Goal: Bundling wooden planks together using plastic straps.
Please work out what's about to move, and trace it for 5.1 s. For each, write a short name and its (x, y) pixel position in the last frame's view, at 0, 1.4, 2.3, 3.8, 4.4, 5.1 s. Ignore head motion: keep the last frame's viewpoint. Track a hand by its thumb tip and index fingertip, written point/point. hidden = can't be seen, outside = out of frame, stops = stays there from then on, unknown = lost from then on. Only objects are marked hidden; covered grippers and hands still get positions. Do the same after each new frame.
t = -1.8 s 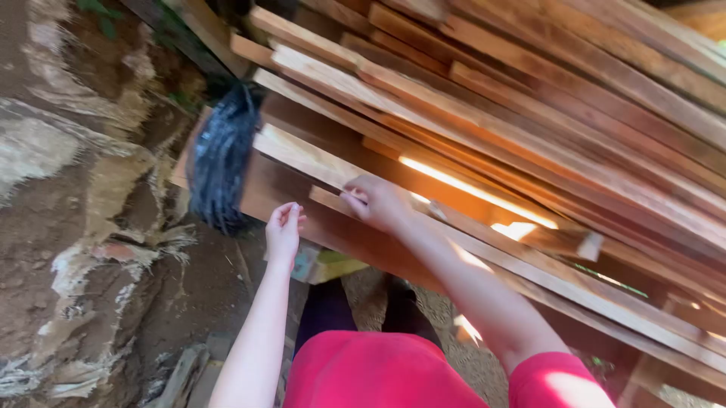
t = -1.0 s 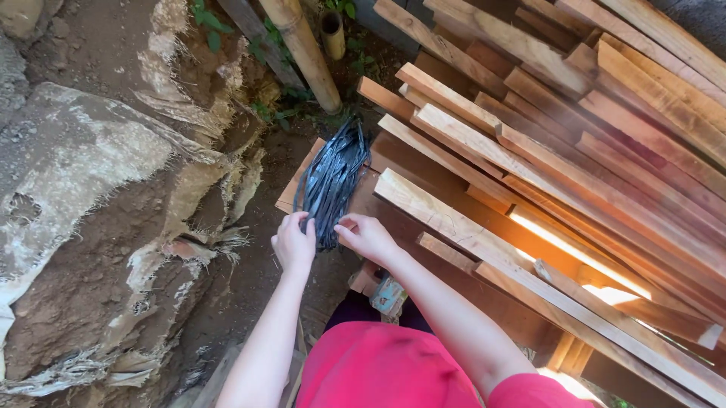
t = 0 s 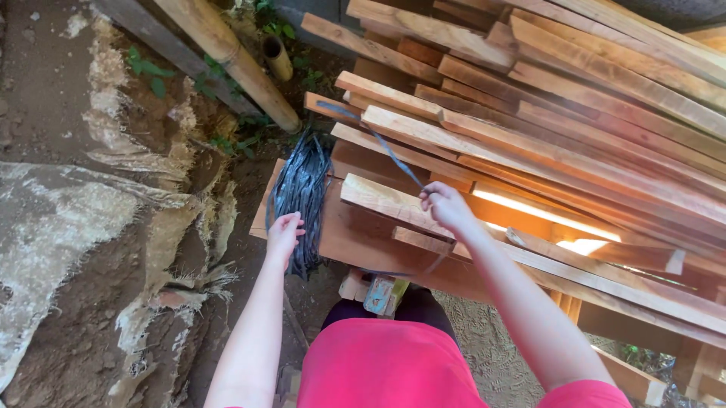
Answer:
black plastic strap: (431, 198) (585, 284) (537, 291) (551, 289) (538, 282) (541, 266)
left hand: (299, 215)/(298, 217) (464, 274)/(488, 269) (454, 277)/(464, 269) (525, 294)/(522, 286) (518, 289)/(523, 289) (556, 273)/(552, 284)
right hand: (432, 196)/(420, 196) (547, 222)/(537, 239) (509, 240)/(510, 242) (571, 268)/(565, 264) (557, 259)/(549, 259) (534, 252)/(526, 257)

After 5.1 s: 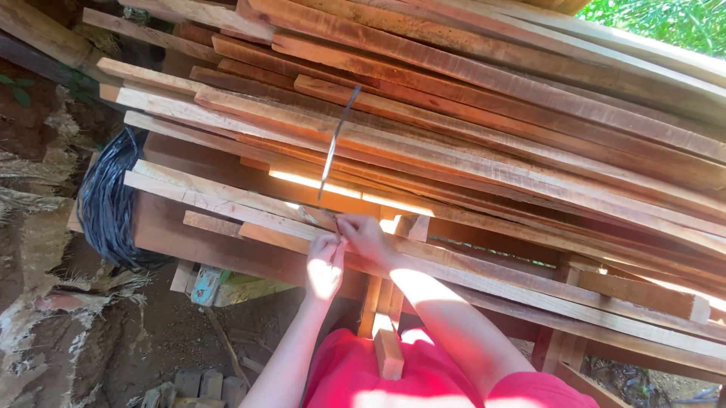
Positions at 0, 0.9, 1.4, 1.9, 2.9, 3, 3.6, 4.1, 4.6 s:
black plastic strap: (339, 236) (338, 236) (340, 235) (339, 233) (340, 235) (342, 235) (337, 227) (344, 229) (342, 218)
left hand: (345, 242)/(344, 255) (339, 235)/(333, 233) (335, 213)/(339, 214) (340, 242)/(340, 239) (353, 205)/(349, 206) (354, 205)/(350, 206) (337, 238)/(340, 235) (351, 234)/(354, 232) (345, 222)/(349, 220)
right hand: (338, 223)/(334, 229) (338, 236)/(343, 245) (348, 222)/(348, 223) (350, 236)/(344, 235) (347, 225)/(343, 225) (349, 221)/(344, 220) (353, 205)/(346, 200) (341, 214)/(333, 209) (348, 225)/(343, 222)

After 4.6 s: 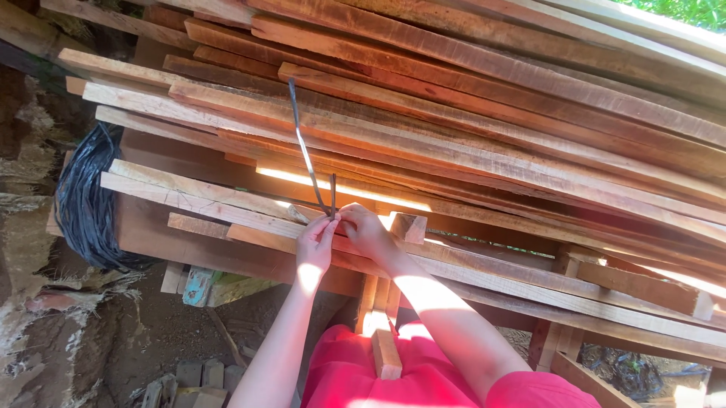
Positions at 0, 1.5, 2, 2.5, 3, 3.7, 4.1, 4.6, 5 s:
black plastic strap: (334, 218) (333, 222) (334, 221) (334, 231) (328, 233) (335, 248) (331, 249) (336, 230) (333, 238)
left hand: (336, 222)/(341, 220) (331, 213)/(340, 208) (338, 216)/(335, 212) (339, 213)/(338, 209) (329, 204)/(326, 202) (335, 263)/(339, 281) (323, 255)/(329, 274) (337, 251)/(335, 237) (320, 207)/(332, 215)
right hand: (340, 225)/(335, 222) (335, 205)/(334, 225) (334, 204)/(345, 205) (347, 215)/(335, 196) (336, 224)/(331, 216) (342, 197)/(349, 205) (351, 209)/(340, 205) (335, 212)/(342, 224) (336, 214)/(344, 227)

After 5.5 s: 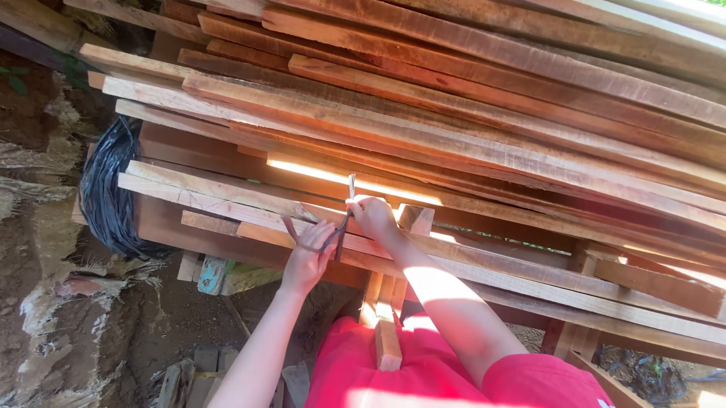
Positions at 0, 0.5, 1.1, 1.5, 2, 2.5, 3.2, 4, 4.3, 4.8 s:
black plastic strap: (341, 235) (344, 228) (346, 216) (344, 227) (345, 221) (347, 213) (346, 224) (340, 217) (342, 215) (347, 223)
left hand: (334, 247)/(334, 228) (353, 237)/(349, 233) (323, 175)/(340, 208) (342, 231)/(327, 201) (341, 219)/(346, 236) (340, 201)/(344, 225) (356, 232)/(350, 249) (338, 202)/(339, 227) (345, 223)/(347, 242) (350, 229)/(351, 246)

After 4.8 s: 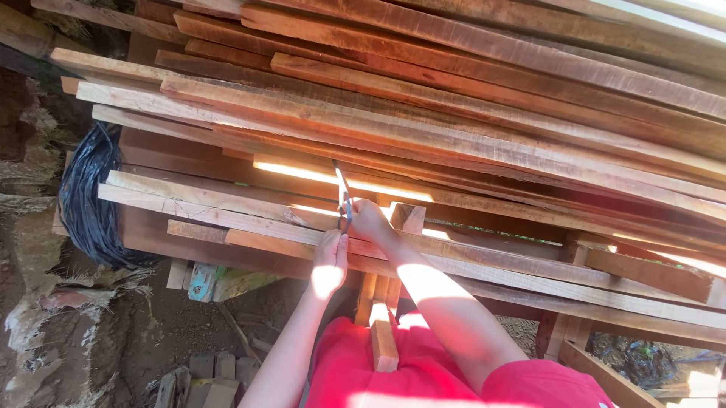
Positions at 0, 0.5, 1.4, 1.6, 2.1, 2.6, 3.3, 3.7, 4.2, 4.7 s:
left hand: (347, 233)/(348, 250) (325, 211)/(326, 233) (338, 230)/(340, 249) (344, 228)/(343, 248) (343, 227)/(345, 244) (327, 217)/(331, 235) (324, 199)/(328, 217) (333, 224)/(344, 236) (342, 235)/(351, 240) (315, 205)/(321, 226)

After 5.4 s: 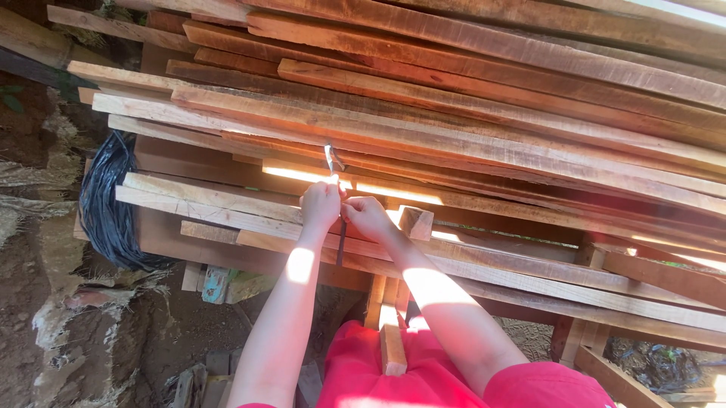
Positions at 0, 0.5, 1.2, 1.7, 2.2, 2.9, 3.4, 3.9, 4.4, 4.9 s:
left hand: (335, 186)/(336, 201) (340, 217)/(339, 211) (340, 217)/(341, 215) (339, 215)/(338, 212) (343, 212)/(338, 212) (344, 210)/(337, 210) (345, 209)/(339, 210) (346, 210)/(337, 211) (338, 196)/(331, 205) (334, 195)/(329, 198)
right hand: (342, 206)/(338, 212) (344, 206)/(340, 214) (342, 208)/(339, 213) (343, 218)/(334, 207) (346, 215)/(342, 215) (345, 219)/(342, 211) (339, 224)/(346, 212) (338, 226)/(343, 224) (345, 220)/(356, 226) (350, 238)/(360, 245)

